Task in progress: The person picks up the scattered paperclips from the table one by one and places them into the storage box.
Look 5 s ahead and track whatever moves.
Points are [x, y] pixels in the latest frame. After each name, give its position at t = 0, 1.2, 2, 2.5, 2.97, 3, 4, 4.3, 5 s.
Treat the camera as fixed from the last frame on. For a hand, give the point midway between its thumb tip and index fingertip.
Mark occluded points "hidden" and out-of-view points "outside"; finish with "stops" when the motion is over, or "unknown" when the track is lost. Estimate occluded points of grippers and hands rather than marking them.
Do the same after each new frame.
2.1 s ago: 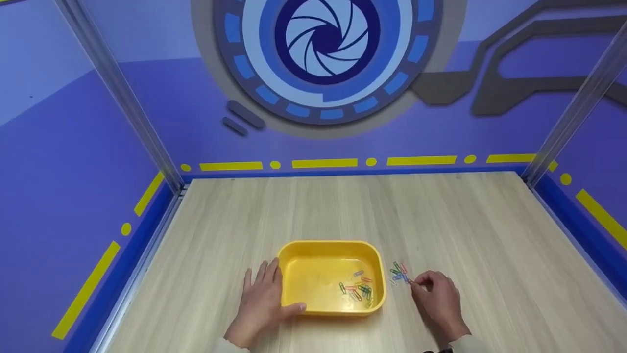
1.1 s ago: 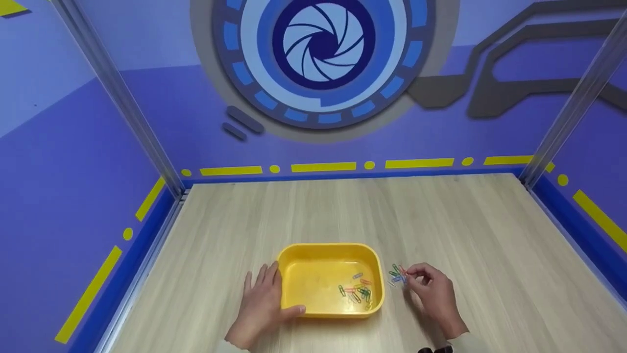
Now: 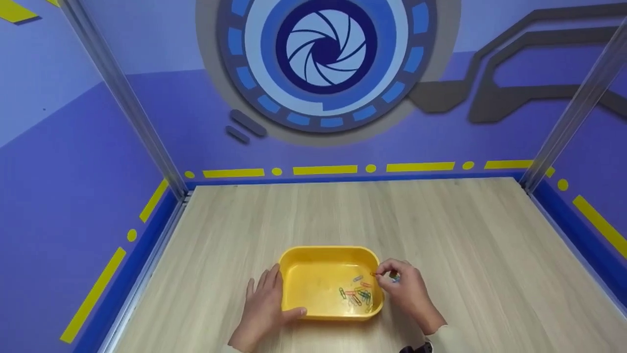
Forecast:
red paperclip: [375, 275] [359, 281] hidden hidden hidden hidden hidden hidden hidden
right hand: [380, 277] [365, 280] [389, 270] [399, 267] [401, 272] [401, 273] [405, 284] [406, 285] [407, 289]

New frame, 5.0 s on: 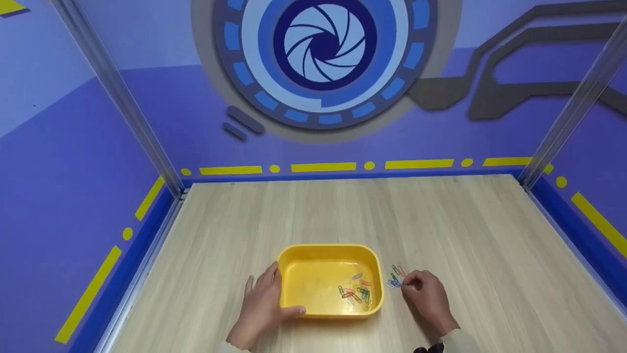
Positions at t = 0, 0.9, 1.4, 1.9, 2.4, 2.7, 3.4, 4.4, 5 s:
blue paperclip: [401, 284] [403, 283] [404, 279] [402, 277] [393, 276] [388, 274] [382, 275] [368, 295] hidden
right hand: [406, 287] [408, 285] [408, 281] [404, 277] [396, 277] [392, 277] [384, 276] [376, 279] [396, 275]

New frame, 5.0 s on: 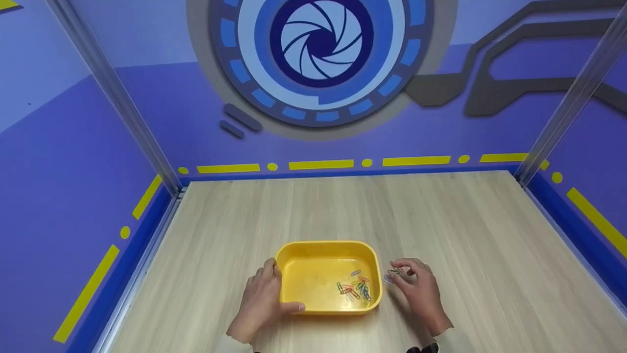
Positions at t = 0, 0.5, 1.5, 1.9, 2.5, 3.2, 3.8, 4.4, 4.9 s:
pinkish-red paperclip: hidden hidden hidden [395, 269] [396, 271] [396, 270] [384, 262] [383, 256] [368, 263]
right hand: [394, 271] [396, 273] [396, 271] [397, 272] [398, 272] [399, 271] [386, 264] [385, 256] [371, 261]

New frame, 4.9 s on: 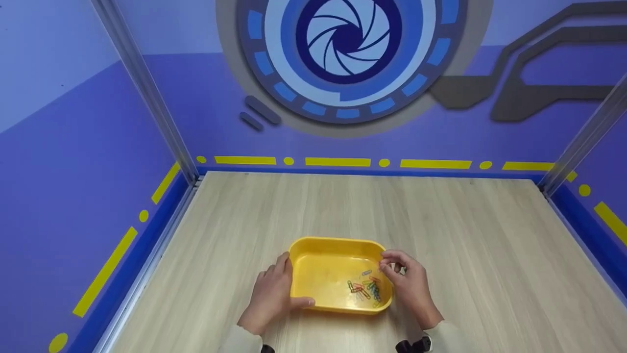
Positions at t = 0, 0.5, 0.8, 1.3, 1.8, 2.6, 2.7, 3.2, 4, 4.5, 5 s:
pinkish-red paperclip: [380, 264] [373, 276] stops
right hand: [384, 262] [384, 262] [389, 261] [400, 262] [413, 269] [412, 279] [412, 279] [411, 282] [410, 284] [413, 282] [414, 279]

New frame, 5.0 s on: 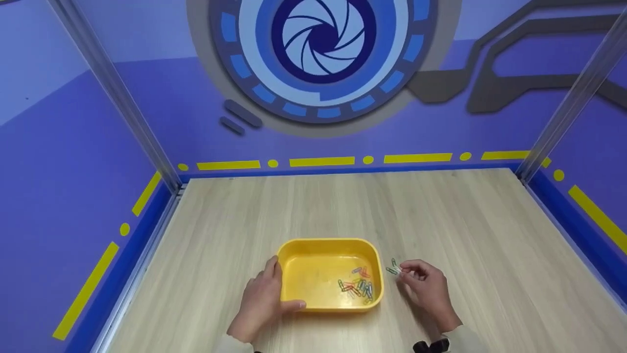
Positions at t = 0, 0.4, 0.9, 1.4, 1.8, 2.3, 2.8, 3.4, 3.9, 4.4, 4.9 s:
white paperclip: [397, 270] [394, 266] [380, 263] [372, 266] [368, 268] hidden hidden hidden hidden hidden hidden
right hand: [403, 273] [399, 268] [387, 265] [378, 267] [375, 267] [376, 263] [387, 258] [395, 261] [395, 269] [395, 272] [395, 276]

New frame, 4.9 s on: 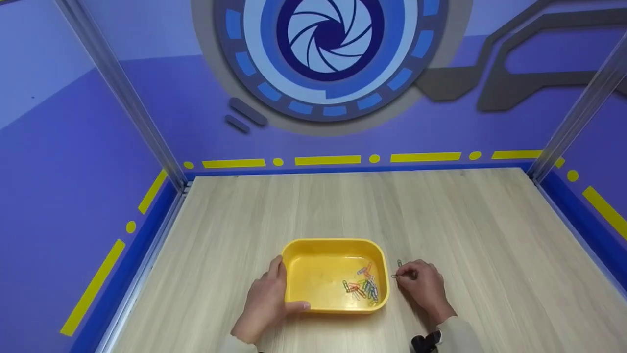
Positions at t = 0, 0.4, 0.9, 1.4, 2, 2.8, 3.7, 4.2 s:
green paperclip: [395, 276] [395, 275] [395, 277] [396, 276] [396, 269] [388, 266] [375, 267] hidden
right hand: [400, 278] [400, 278] [399, 280] [399, 280] [399, 274] [392, 269] [381, 269] [392, 264]

